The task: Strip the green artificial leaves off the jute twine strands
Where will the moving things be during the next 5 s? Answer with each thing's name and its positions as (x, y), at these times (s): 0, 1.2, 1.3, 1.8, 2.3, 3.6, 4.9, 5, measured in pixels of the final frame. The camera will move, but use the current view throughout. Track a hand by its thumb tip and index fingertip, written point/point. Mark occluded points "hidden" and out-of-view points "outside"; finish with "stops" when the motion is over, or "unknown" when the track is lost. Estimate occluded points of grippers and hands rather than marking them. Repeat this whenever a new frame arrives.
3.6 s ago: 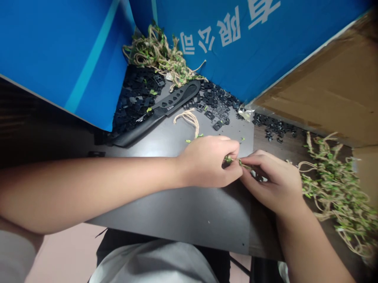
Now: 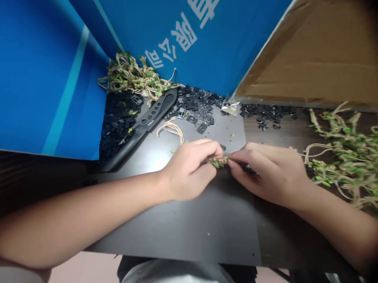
jute twine strand with green leaves: (220, 162) (220, 165) (219, 163) (229, 167) (227, 169) (228, 158) (223, 165) (222, 165)
left hand: (210, 164)/(215, 168) (213, 176)/(227, 159) (213, 177)/(228, 154) (224, 190)/(250, 160) (218, 172)/(224, 173) (231, 164)/(234, 164) (221, 169)/(222, 168) (220, 169)/(221, 168)
right hand: (231, 165)/(230, 165) (231, 170)/(226, 166) (231, 168)/(226, 165) (232, 172)/(233, 172) (239, 173)/(239, 176) (231, 167)/(231, 168) (232, 167)/(229, 166) (231, 168)/(228, 166)

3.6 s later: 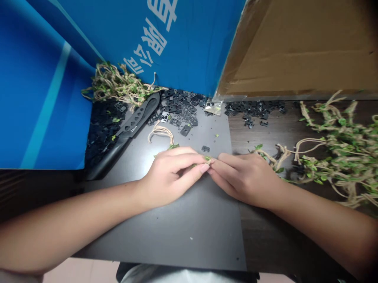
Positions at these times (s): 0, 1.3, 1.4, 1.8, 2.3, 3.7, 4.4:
jute twine strand with green leaves: (208, 161) (204, 169) (204, 168) (202, 169) stops
left hand: (207, 168)/(212, 167) (202, 172)/(203, 171) (201, 172)/(203, 171) (196, 172)/(202, 171) (197, 172)/(203, 172) (195, 171)/(201, 172) (198, 174)/(202, 175)

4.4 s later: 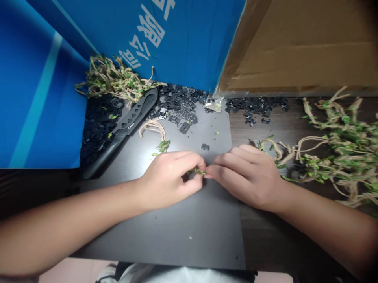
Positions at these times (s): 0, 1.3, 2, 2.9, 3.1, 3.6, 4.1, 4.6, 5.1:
jute twine strand with green leaves: (200, 171) (201, 175) (202, 169) (201, 166) (201, 165) (204, 166) (203, 161) (203, 165) (203, 167)
left hand: (197, 174)/(202, 174) (197, 174)/(203, 175) (203, 170)/(207, 167) (200, 168)/(205, 167) (201, 167)/(205, 167) (206, 171)/(208, 170) (206, 166)/(206, 165) (205, 170)/(207, 167) (199, 169)/(205, 167)
right hand: (213, 175)/(209, 171) (212, 179)/(210, 178) (214, 169)/(207, 165) (213, 172)/(210, 169) (215, 169)/(212, 169) (217, 169)/(216, 170) (215, 169)/(216, 169) (216, 167)/(216, 169) (214, 170)/(216, 173)

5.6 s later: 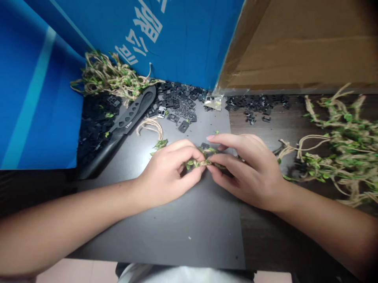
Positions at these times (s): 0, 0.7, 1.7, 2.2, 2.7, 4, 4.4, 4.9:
left hand: (199, 167)/(203, 166) (199, 166)/(203, 165) (195, 165)/(199, 167) (195, 164)/(198, 165) (194, 164)/(196, 164) (192, 163)/(195, 163) stops
right hand: (214, 166)/(214, 164) (215, 166)/(215, 168) (214, 173)/(214, 172) (214, 170)/(213, 171) (210, 168)/(210, 166) (216, 182)/(221, 188) (214, 186)/(212, 186) (212, 189)/(209, 188)

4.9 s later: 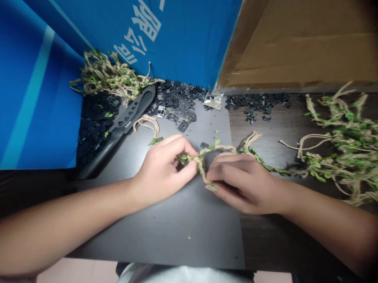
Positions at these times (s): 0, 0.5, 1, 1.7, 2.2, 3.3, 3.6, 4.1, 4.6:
jute twine strand with green leaves: (198, 160) (195, 156) (197, 162) (186, 152) (205, 151) (198, 165) stops
left hand: (192, 161)/(193, 161) (189, 157)/(191, 158) (190, 162)/(193, 158) (179, 150)/(177, 153) (186, 157)/(183, 157) (196, 168)/(195, 169) (192, 172)/(195, 172) (197, 165)/(197, 167) (195, 168)/(192, 173)
right hand: (211, 189)/(207, 188) (206, 178)/(204, 175) (208, 186)/(206, 185) (235, 197)/(237, 203) (331, 103)/(326, 135) (207, 172)/(203, 165) (208, 172)/(202, 170) (209, 173)/(204, 173) (207, 177)/(201, 177)

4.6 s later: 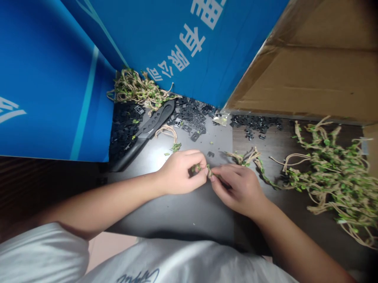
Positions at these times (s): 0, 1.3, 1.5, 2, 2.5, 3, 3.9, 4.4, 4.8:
jute twine strand with green leaves: (208, 171) (207, 171) (207, 173) (206, 173) (209, 172) (219, 172) (220, 169) (210, 161) (210, 159)
left hand: (205, 171)/(202, 174) (202, 172)/(201, 176) (201, 173)/(202, 176) (202, 173)/(202, 177) (207, 177)/(217, 161) (213, 177)/(208, 178) (215, 173)/(212, 171) (211, 163)/(202, 170) (205, 163)/(202, 167)
right hand: (213, 179)/(209, 178) (214, 178)/(210, 176) (212, 178)/(210, 176) (212, 178)/(208, 176) (213, 173)/(213, 177) (241, 161)/(248, 168) (256, 158)/(254, 150) (216, 164)/(210, 158) (218, 163)/(217, 165)

